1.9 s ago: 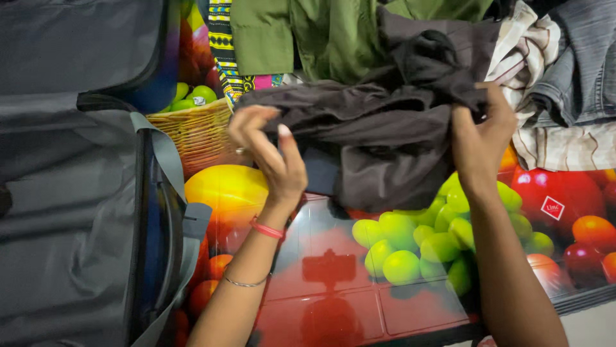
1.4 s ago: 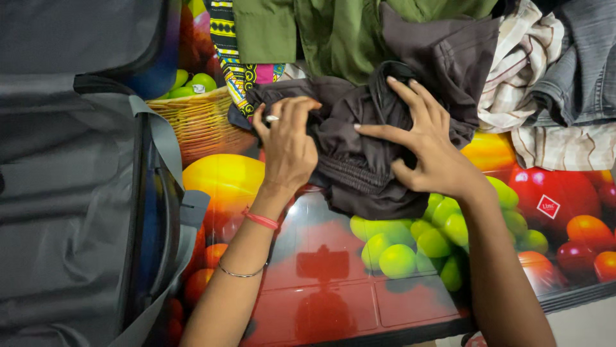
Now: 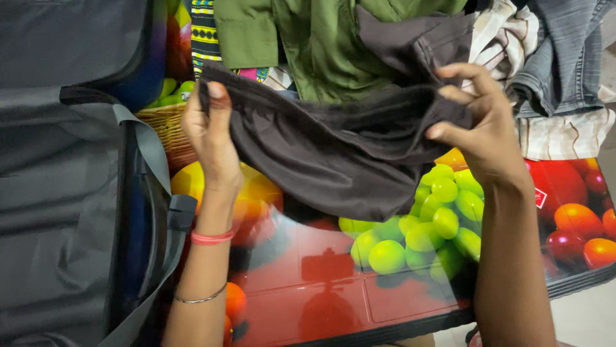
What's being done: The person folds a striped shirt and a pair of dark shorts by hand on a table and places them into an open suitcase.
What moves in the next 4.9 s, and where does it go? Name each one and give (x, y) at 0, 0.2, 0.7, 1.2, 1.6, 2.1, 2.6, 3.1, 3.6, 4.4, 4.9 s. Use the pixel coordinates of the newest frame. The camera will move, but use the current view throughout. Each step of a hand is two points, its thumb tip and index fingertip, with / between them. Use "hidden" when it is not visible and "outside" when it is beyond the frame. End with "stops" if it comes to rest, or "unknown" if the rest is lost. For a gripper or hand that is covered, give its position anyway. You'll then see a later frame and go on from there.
dark gray pants with elastic waistband: (351, 145) (352, 159) (353, 147) (351, 139) (344, 137) (350, 141) (356, 125) (348, 147) (314, 130) (250, 157) (247, 201)
left hand: (218, 86)/(228, 91) (187, 94)/(202, 98) (257, 103)/(262, 104) (242, 85)/(253, 78) (224, 78)/(227, 72) (240, 89)/(239, 90) (318, 133)/(329, 90) (330, 153)/(296, 98) (231, 100)/(172, 82) (112, 99)/(59, 92) (181, 123)/(147, 105)
right hand: (439, 124)/(454, 81) (436, 151)/(425, 135) (438, 93)/(427, 79) (448, 86)/(449, 66) (440, 103)/(448, 116) (416, 101)/(417, 93) (347, 103)/(353, 90) (316, 143)/(312, 108) (375, 118)/(384, 95) (288, 170)/(318, 95) (366, 289)/(318, 254)

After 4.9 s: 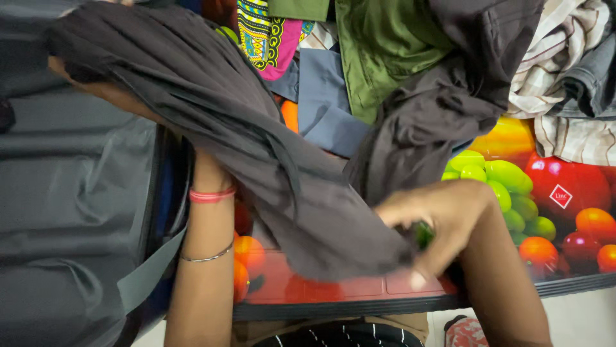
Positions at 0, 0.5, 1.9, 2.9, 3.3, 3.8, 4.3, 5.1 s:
dark gray pants with elastic waistband: (289, 173) (291, 157) (387, 98) (392, 132) (375, 121) (368, 116) (358, 120) (365, 103)
left hand: (232, 84)/(200, 60) (189, 60)/(132, 43) (220, 34)/(185, 18) (196, 49)/(167, 16) (238, 35)/(208, 23) (205, 39)/(162, 13) (196, 39)/(138, 13) (190, 40)/(152, 15)
right hand: (401, 276)/(349, 237) (377, 197)/(380, 140) (539, 98)/(541, 89) (563, 94)/(541, 95) (377, 180)/(397, 137) (394, 158)/(406, 139) (451, 193)/(451, 193) (492, 150)/(477, 121)

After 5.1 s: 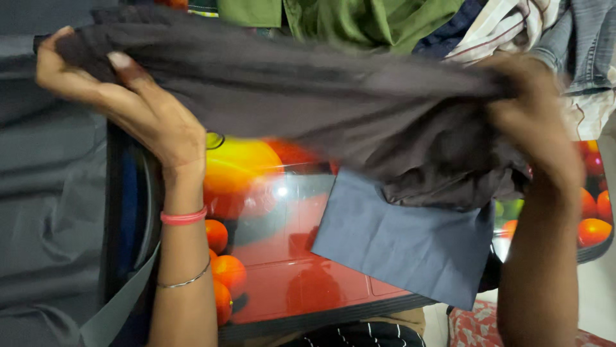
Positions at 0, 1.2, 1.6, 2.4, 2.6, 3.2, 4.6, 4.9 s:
dark gray pants with elastic waistband: (327, 101) (360, 141) (363, 155) (270, 129) (251, 136) (244, 131) (338, 155) (333, 141)
left hand: (124, 55)/(72, 33) (315, 93)/(297, 59) (357, 131)/(334, 136) (120, 73)/(113, 97) (93, 67)/(99, 99) (95, 62)/(100, 97) (374, 109)/(358, 80) (397, 183)/(382, 139)
right hand: (462, 133)/(446, 105) (451, 117)/(439, 98) (403, 143)/(381, 120) (423, 113)/(432, 84) (372, 163)/(376, 143) (347, 164)/(356, 141) (445, 130)/(438, 134) (460, 97)/(462, 92)

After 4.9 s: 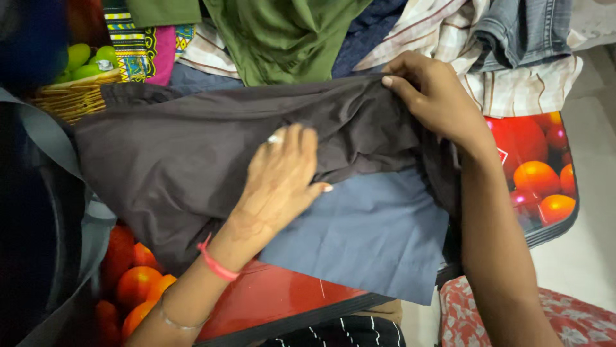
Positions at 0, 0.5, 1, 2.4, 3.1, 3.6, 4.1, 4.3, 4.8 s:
dark gray pants with elastic waistband: (265, 145) (272, 143) (274, 151) (210, 152) (190, 145) (200, 109) (244, 103) (240, 92) (257, 154)
left hand: (336, 179)/(312, 136) (288, 182)/(271, 166) (269, 111)/(264, 102) (142, 69)/(125, 47) (62, 66)/(73, 47) (46, 73)/(58, 35) (100, 63)/(91, 62) (79, 40)/(71, 41) (138, 93)/(135, 91)
right hand: (385, 80)/(388, 74) (375, 86)/(376, 86) (386, 102)/(385, 80) (303, 169)/(332, 147) (304, 214)/(330, 164) (424, 73)/(436, 54) (500, 44)/(515, 8) (503, 51)/(515, 35) (437, 89)/(442, 79)

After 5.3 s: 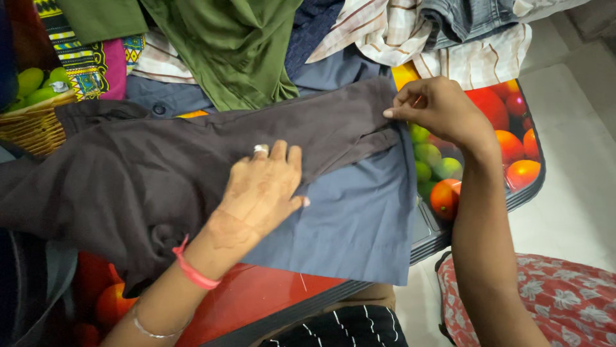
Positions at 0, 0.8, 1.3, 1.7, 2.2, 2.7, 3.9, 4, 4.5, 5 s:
dark gray pants with elastic waistband: (217, 164) (214, 164) (217, 175) (221, 176) (215, 174) (204, 151) (253, 154) (248, 154) (252, 159) (267, 154)
left hand: (312, 200)/(290, 163) (250, 137)/(250, 100) (273, 136)/(257, 123) (255, 140)/(249, 122) (221, 120)/(210, 120) (193, 131)/(183, 126) (287, 104)/(288, 84) (333, 150)/(314, 114) (345, 206)/(323, 127) (339, 198)/(318, 132)
right hand: (388, 116)/(400, 108) (397, 76)/(427, 7) (383, 84)/(397, 65) (376, 94)/(381, 90) (369, 106)/(374, 91) (422, 57)/(427, 42) (453, 67)/(467, 50) (458, 59)/(477, 43) (455, 90)/(481, 108) (518, 71)/(552, 45)

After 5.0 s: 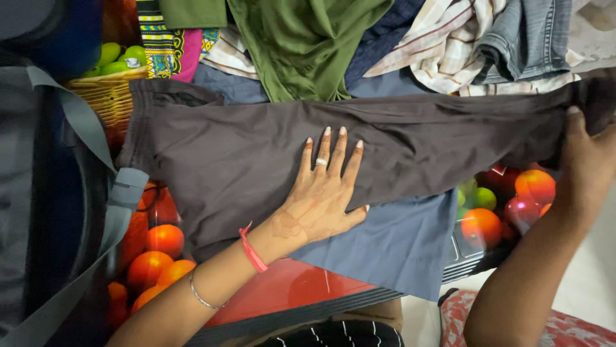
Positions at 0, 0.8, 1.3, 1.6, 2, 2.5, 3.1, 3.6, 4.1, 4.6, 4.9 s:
dark gray pants with elastic waistband: (298, 154) (271, 178) (265, 178) (301, 162) (360, 148) (318, 152) (282, 169) (273, 173) (275, 176) (276, 179) (294, 172)
left hand: (365, 210)/(356, 141) (265, 168)/(268, 148) (267, 175)/(261, 155) (324, 167)/(313, 138) (437, 141)/(415, 101) (239, 120)/(242, 80) (174, 146)/(143, 104) (158, 143)/(128, 101) (185, 141)/(112, 134) (172, 147)/(150, 114) (246, 144)/(215, 103)
right hand: (565, 116)/(605, 97) (365, 90)/(396, 110) (365, 146)/(391, 146) (460, 120)/(462, 107) (524, 131)/(542, 127) (431, 123)/(443, 106) (350, 168)/(359, 138) (297, 232)/(308, 212) (298, 162)/(289, 135) (388, 161)/(384, 120) (424, 113)/(431, 118)

